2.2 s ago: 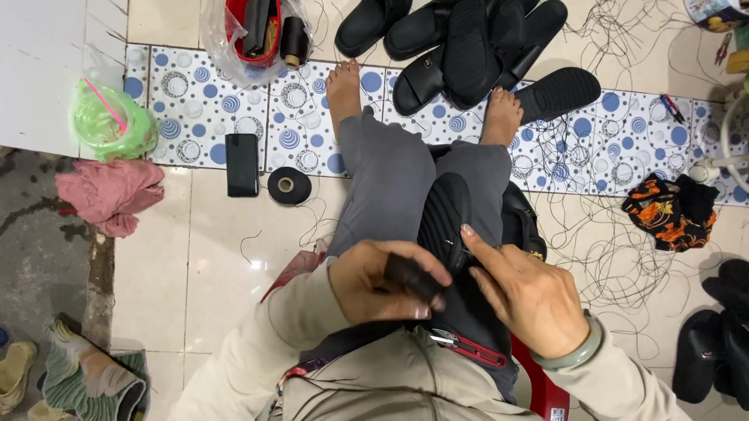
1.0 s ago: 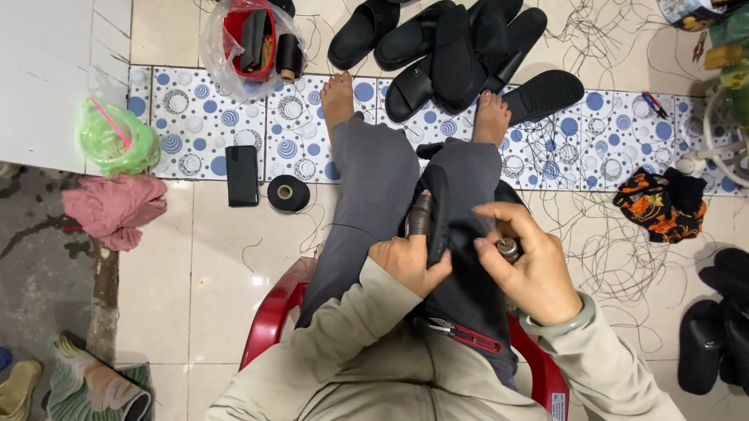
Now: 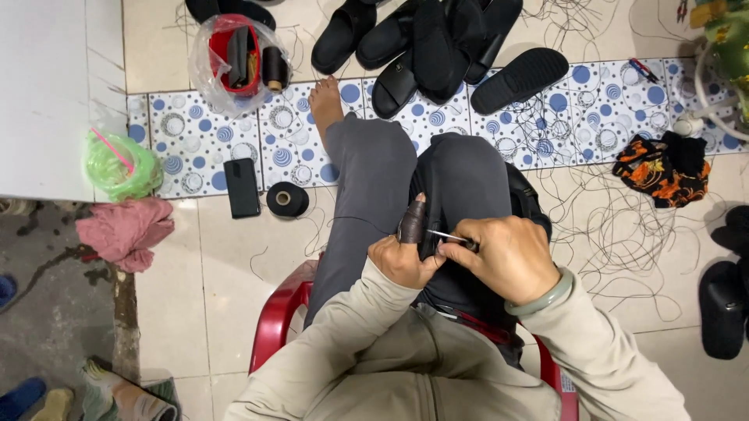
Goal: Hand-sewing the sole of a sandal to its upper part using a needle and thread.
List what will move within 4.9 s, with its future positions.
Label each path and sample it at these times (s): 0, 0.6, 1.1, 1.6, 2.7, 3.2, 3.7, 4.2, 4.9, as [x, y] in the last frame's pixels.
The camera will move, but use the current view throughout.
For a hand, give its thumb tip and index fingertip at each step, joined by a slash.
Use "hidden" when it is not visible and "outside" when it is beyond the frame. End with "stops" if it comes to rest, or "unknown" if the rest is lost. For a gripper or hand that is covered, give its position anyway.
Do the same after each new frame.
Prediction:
black slide sandal: [428, 210] [418, 191] [418, 191] [418, 191] [425, 187] [416, 191] [422, 187] stops
wooden-handled sewing awl: [462, 242] [602, 234] [541, 267] [473, 229] [469, 218] [463, 221] [459, 218] [456, 218] [462, 217]
left hand: [444, 246]/[416, 208] [404, 286]/[369, 282] [345, 77]/[363, 82] [409, 219]/[400, 147] [443, 239]/[443, 158] [434, 241]/[428, 161] [412, 231]/[421, 218] [408, 215]/[382, 228] [400, 230]/[405, 228]
right hand: [452, 248]/[462, 247] [585, 239]/[590, 255] [514, 258]/[521, 270] [485, 244]/[462, 210] [479, 232]/[457, 206] [459, 238]/[452, 211] [459, 224]/[446, 186] [455, 229]/[442, 190] [453, 231]/[447, 185]

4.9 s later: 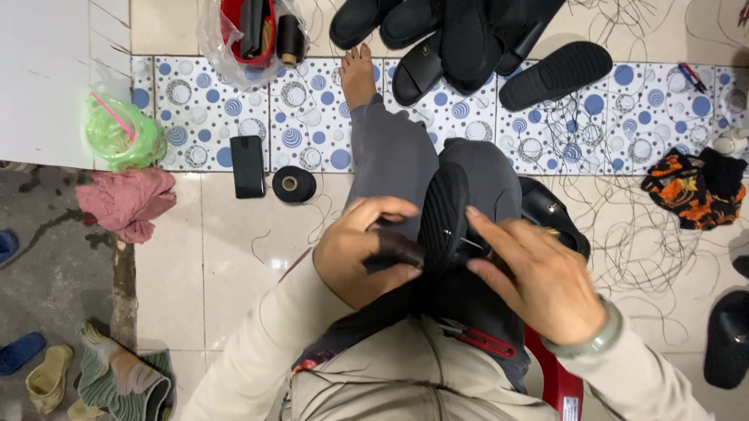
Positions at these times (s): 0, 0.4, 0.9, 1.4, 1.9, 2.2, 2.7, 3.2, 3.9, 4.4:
wooden-handled sewing awl: [485, 250] [519, 275] [470, 257] [471, 248] [528, 317] [512, 256] [600, 272] [537, 267] [478, 262] [475, 261]
black sewing thread: hidden [393, 255] [415, 246] [434, 238] [476, 266] [469, 248] hidden hidden hidden hidden
left hand: [414, 263]/[420, 262] [456, 407]/[420, 409] [413, 259]/[409, 227] [428, 256]/[433, 211] [416, 242]/[438, 218] [432, 272]/[421, 198] [426, 301]/[454, 297] [334, 77]/[356, 80] [445, 275]/[447, 183] [443, 272]/[450, 181]
right hand: [472, 264]/[473, 214] [453, 313]/[463, 343] [459, 266]/[464, 223] [473, 259]/[463, 218] [520, 325]/[535, 331] [484, 257]/[488, 236] [599, 309]/[586, 300] [575, 313]/[583, 337] [485, 283]/[466, 242] [490, 282]/[465, 241]

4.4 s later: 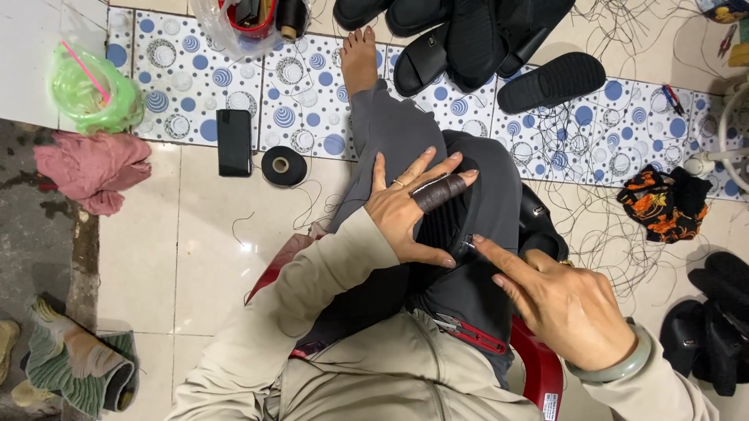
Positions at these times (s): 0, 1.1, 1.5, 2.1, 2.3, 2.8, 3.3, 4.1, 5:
black slide sandal: [454, 210] [459, 211] [452, 218] [459, 216] [469, 212] [462, 215] [460, 223] [458, 234] [458, 234]
wooden-handled sewing awl: [489, 257] [489, 243] [499, 249] [495, 252] [506, 258] [597, 306] [538, 285] [626, 373] [608, 342]
black sewing thread: hidden hidden hidden [448, 241] [377, 214] [516, 266] [488, 257] hidden hidden
left hand: [458, 267]/[472, 175] [466, 269]/[486, 179] [421, 197]/[411, 213] [435, 249]/[445, 209] [472, 262]/[466, 210] [445, 251]/[446, 226] [447, 280]/[439, 220] [428, 71]/[457, 70] [482, 242]/[501, 238]
right hand: [501, 279]/[480, 237] [485, 261]/[484, 247] [486, 261]/[500, 211] [483, 255]/[487, 219] [506, 270]/[498, 218] [600, 320]/[578, 283] [515, 264]/[514, 267] [617, 382]/[593, 392] [591, 334]/[584, 318]

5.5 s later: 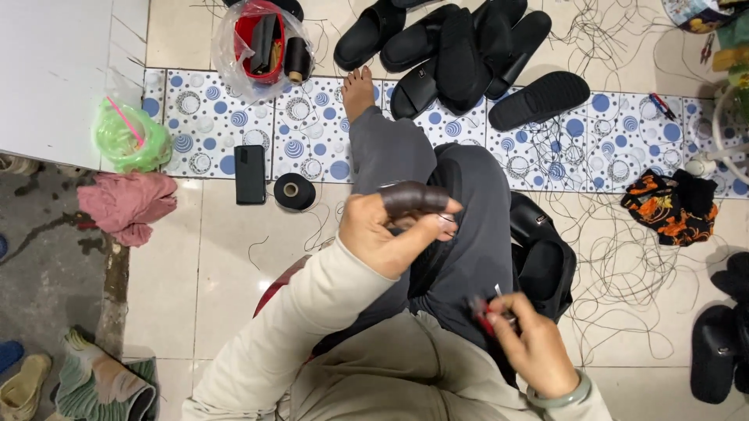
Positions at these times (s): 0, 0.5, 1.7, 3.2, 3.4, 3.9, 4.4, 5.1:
black slide sandal: [433, 243] [433, 243] [433, 243] [444, 208] [449, 213] [422, 231] [444, 216] [435, 206]
wooden-handled sewing awl: [508, 316] [496, 261] [498, 247] [469, 234] [469, 236] [467, 258] [464, 278] [487, 291]
red thread snips: [483, 315] [479, 247] [473, 237] hidden hidden [452, 326] stops
black sewing thread: hidden [468, 219] hidden [448, 230] [448, 232] hidden hidden hidden
left hand: [445, 217]/[454, 205] [464, 210]/[471, 200] [401, 178]/[397, 165] [440, 230]/[439, 227] [442, 228]/[438, 221] [431, 175]/[424, 158] [423, 298]/[390, 235] [428, 294]/[406, 233]
right hand: [495, 319]/[494, 311] [467, 254]/[478, 230] [467, 243]/[469, 221] [481, 219]/[479, 227] [482, 220]/[479, 229] [497, 342]/[484, 308] [438, 274]/[456, 224] [478, 295]/[467, 263]

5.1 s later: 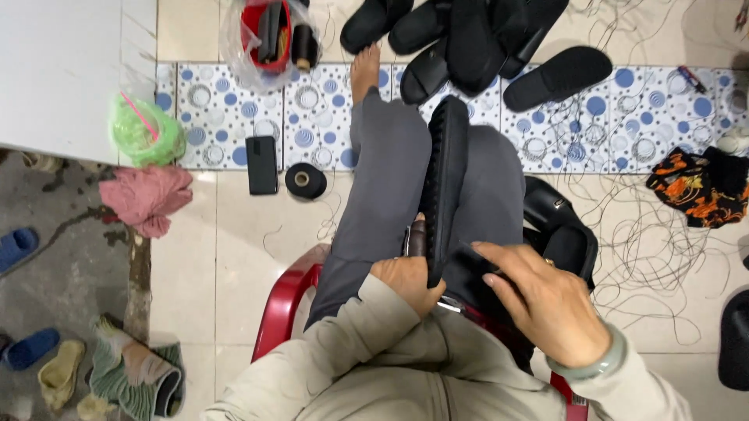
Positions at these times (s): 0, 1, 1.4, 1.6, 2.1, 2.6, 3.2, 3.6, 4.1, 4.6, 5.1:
black slide sandal: [445, 187] [441, 184] [450, 187] [446, 185] [448, 172] [451, 191] [451, 187] [447, 185] [452, 196] stops
wooden-handled sewing awl: [499, 274] [461, 282] [455, 274] [481, 278] [470, 275] [461, 272] [464, 281] [497, 298] [504, 295] [668, 252] outside
left hand: [439, 278]/[416, 216] [435, 291]/[408, 229] [444, 288]/[421, 228] [435, 276]/[407, 254] [435, 261]/[438, 202] [389, 244]/[385, 260] [412, 257]/[424, 245] [406, 276]/[411, 255] [160, 220]/[151, 200] [261, 257]/[255, 237] [440, 295]/[425, 214]
right hand: [489, 277]/[478, 245] [476, 296]/[444, 268] [455, 278]/[455, 269] [483, 294]/[487, 249] [448, 254]/[468, 272] [457, 284]/[460, 237] [458, 288]/[454, 244] [505, 303]/[478, 255] [485, 301]/[482, 282] outside outside

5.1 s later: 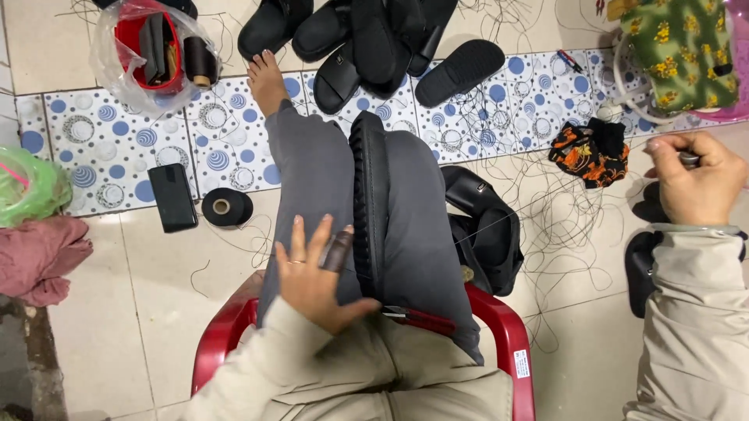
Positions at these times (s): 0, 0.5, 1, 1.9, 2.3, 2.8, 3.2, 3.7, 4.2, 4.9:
black slide sandal: [370, 205] [362, 202] [361, 200] [364, 191] [357, 201] [362, 198] [366, 189] [361, 205] [375, 191] [351, 194]
wooden-handled sewing awl: [688, 159] [516, 220] [394, 281] [381, 275] [391, 279] [390, 281] [489, 286] [431, 270] [422, 281] [408, 299]
black sewing thread: [491, 225] [413, 260] [253, 263] [253, 263] [261, 257] [271, 248] [399, 277] [376, 268] [287, 272] hidden
left hand: [376, 305]/[346, 228] [376, 272]/[341, 233] [365, 263]/[341, 232] [347, 262]/[340, 230] [332, 296]/[318, 278] [348, 293]/[346, 257] [384, 294]/[354, 273] [353, 309]/[319, 257] [387, 303]/[352, 251] [342, 302]/[349, 303]
right hand: [654, 137]/[660, 141] [519, 238]/[504, 208] [403, 285]/[375, 267] [399, 276]/[359, 253] [389, 290]/[374, 256] [390, 286]/[372, 252] [480, 302]/[441, 262] [407, 278]/[408, 262] [562, 265]/[572, 279] [379, 308]/[383, 310]

